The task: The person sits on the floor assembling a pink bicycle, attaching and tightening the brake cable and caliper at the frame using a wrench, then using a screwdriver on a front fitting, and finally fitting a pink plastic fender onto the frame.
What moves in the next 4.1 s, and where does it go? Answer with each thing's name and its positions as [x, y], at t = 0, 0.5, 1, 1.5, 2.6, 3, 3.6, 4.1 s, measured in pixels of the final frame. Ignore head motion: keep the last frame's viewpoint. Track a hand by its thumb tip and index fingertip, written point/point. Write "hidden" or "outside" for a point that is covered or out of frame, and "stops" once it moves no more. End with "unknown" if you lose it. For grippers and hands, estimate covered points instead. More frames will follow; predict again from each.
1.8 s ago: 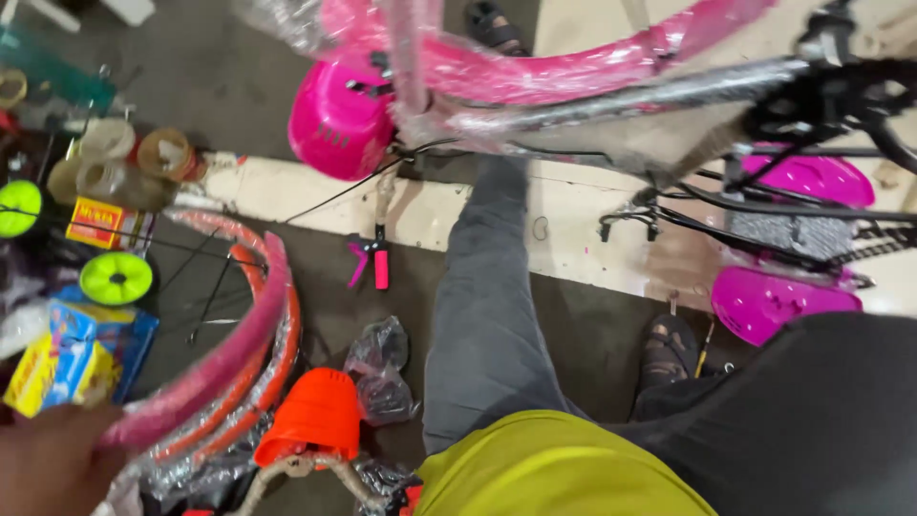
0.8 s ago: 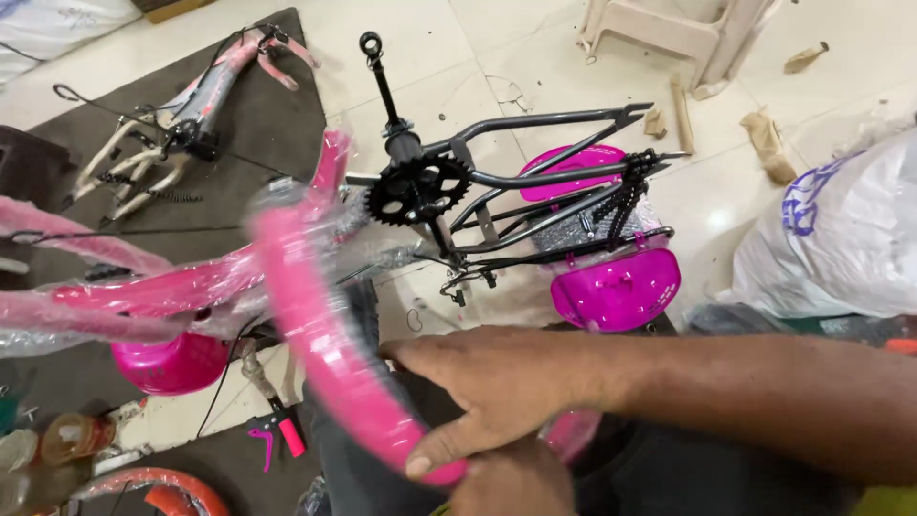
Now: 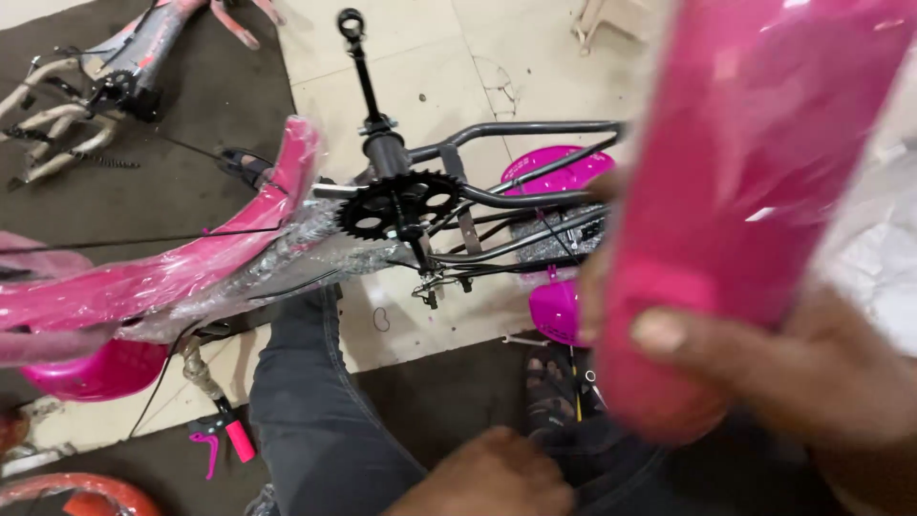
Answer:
pink plastic-wrapped fender: [745, 186] [750, 178] hidden hidden [556, 138] [536, 205] [544, 216] [522, 213]
left hand: [547, 512]/[545, 496] [456, 496]/[458, 465] [451, 484]/[452, 454] [437, 462]/[440, 436] [541, 207]/[516, 177] [522, 213]/[514, 212] [525, 216]/[517, 216] [522, 233]/[499, 203]
right hand: [638, 338]/[608, 277] [761, 173]/[699, 154] unknown

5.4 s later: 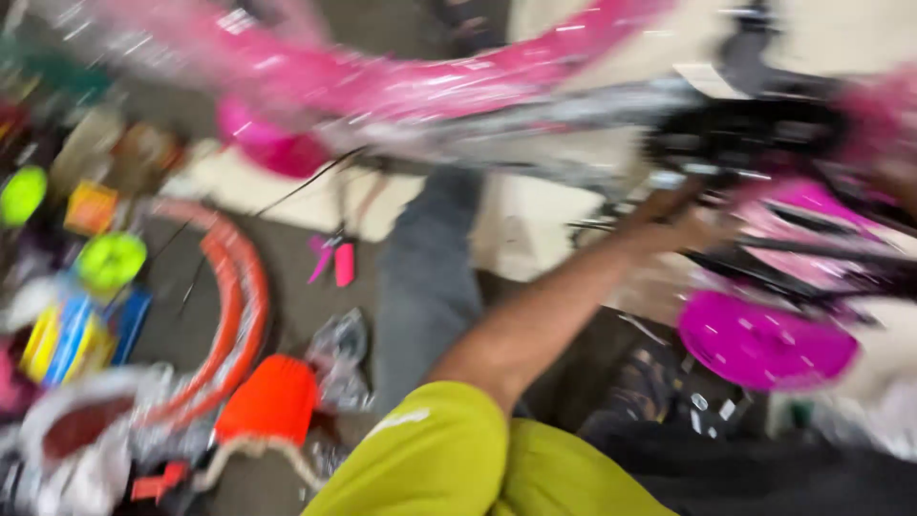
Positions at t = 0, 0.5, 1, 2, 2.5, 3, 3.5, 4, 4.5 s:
pink plastic-wrapped fender: [795, 236] [770, 226] stops
left hand: [735, 231]/[710, 199] [567, 388]/[582, 358] [571, 348]/[579, 316] [556, 343]/[568, 315] [560, 335]/[573, 310] [548, 335]/[561, 309] [547, 333]/[557, 310] [559, 331]/[566, 313] [557, 325]/[563, 311]

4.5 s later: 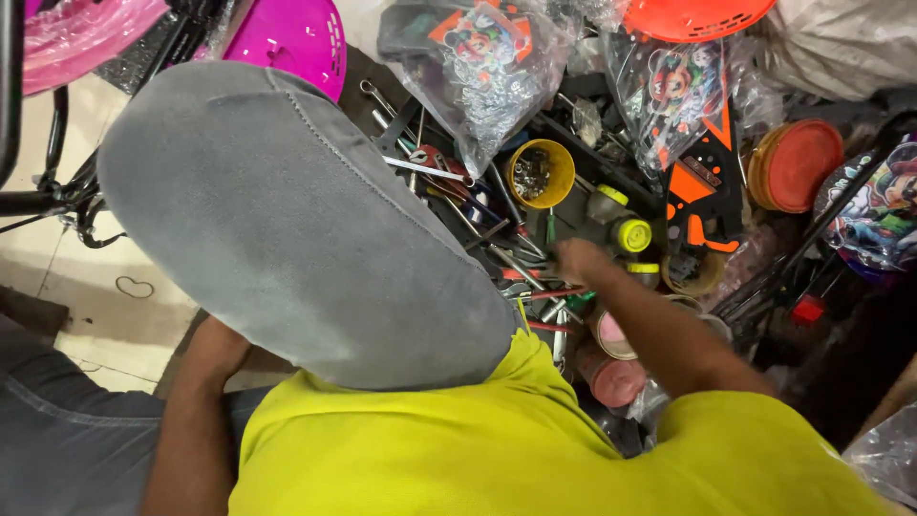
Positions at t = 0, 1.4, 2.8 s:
red-handled screwdriver: [521, 274] [521, 215] outside
left hand: [262, 310]/[254, 289] [218, 333]/[198, 307] outside
right hand: [546, 274]/[551, 251] [558, 223]/[554, 216] outside

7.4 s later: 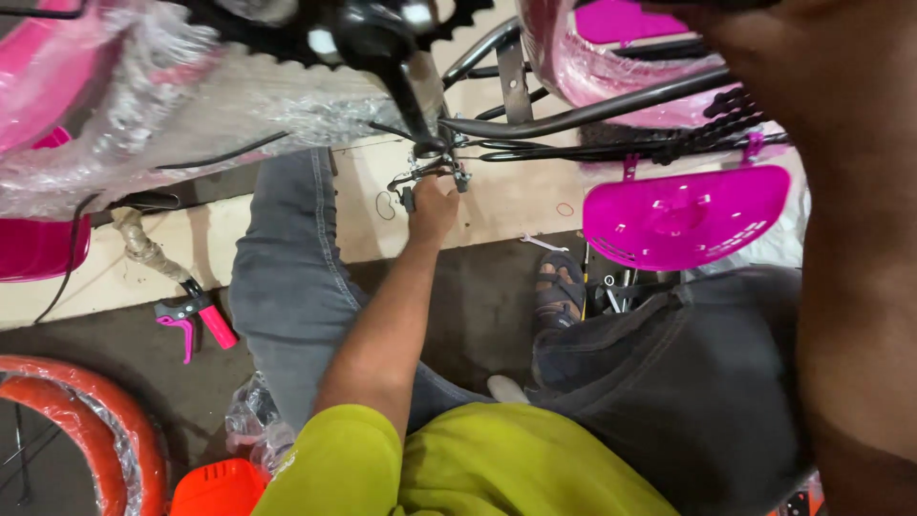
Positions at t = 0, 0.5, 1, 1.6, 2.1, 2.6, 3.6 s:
pink plastic-wrapped fender: [630, 79] [630, 79] [630, 79] [630, 79] [630, 79] [559, 73] [559, 116]
left hand: [456, 188]/[443, 171] [465, 226]/[451, 200] [448, 186]/[436, 190] [456, 182]/[437, 178] [474, 223]/[458, 211] [532, 96]/[475, 20] [513, 96]/[487, 49]

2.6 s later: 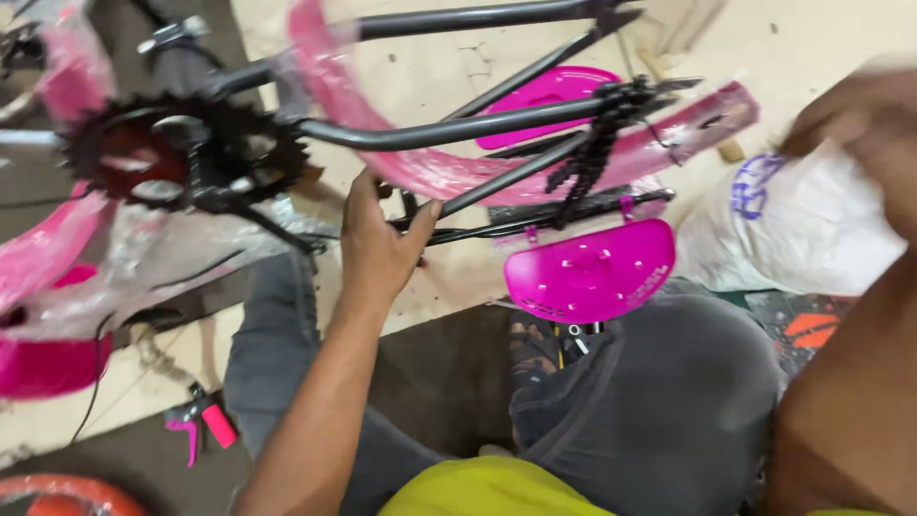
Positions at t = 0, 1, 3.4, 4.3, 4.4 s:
pink plastic-wrapped fender: [480, 179] [490, 200] [467, 156] stops
left hand: [432, 205]/[384, 166] [430, 204]/[408, 176] unknown

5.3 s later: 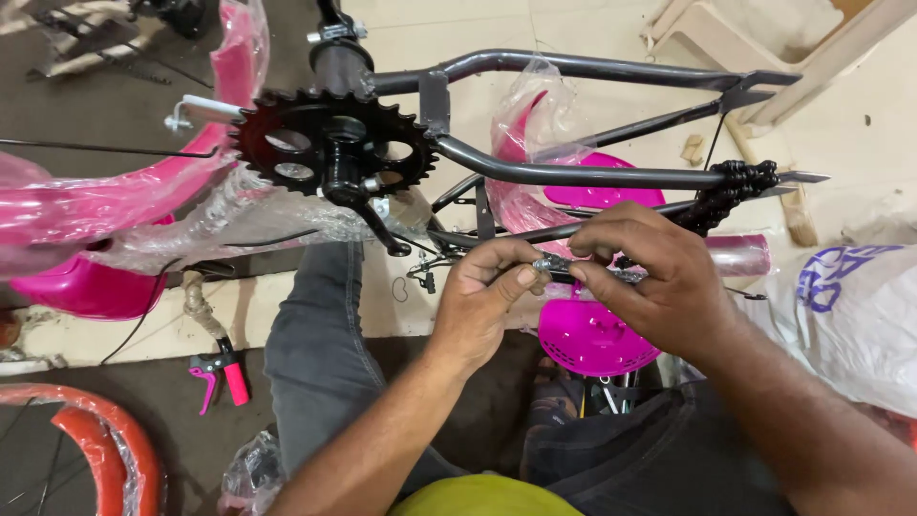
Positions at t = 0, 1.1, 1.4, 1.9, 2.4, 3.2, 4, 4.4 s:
right hand: [575, 272]/[576, 243] [555, 279]/[560, 255] [560, 275]/[561, 241] [542, 284]/[549, 255] [547, 284]/[553, 254] [544, 289]/[542, 258] [547, 283]/[549, 257] [538, 289]/[548, 250]

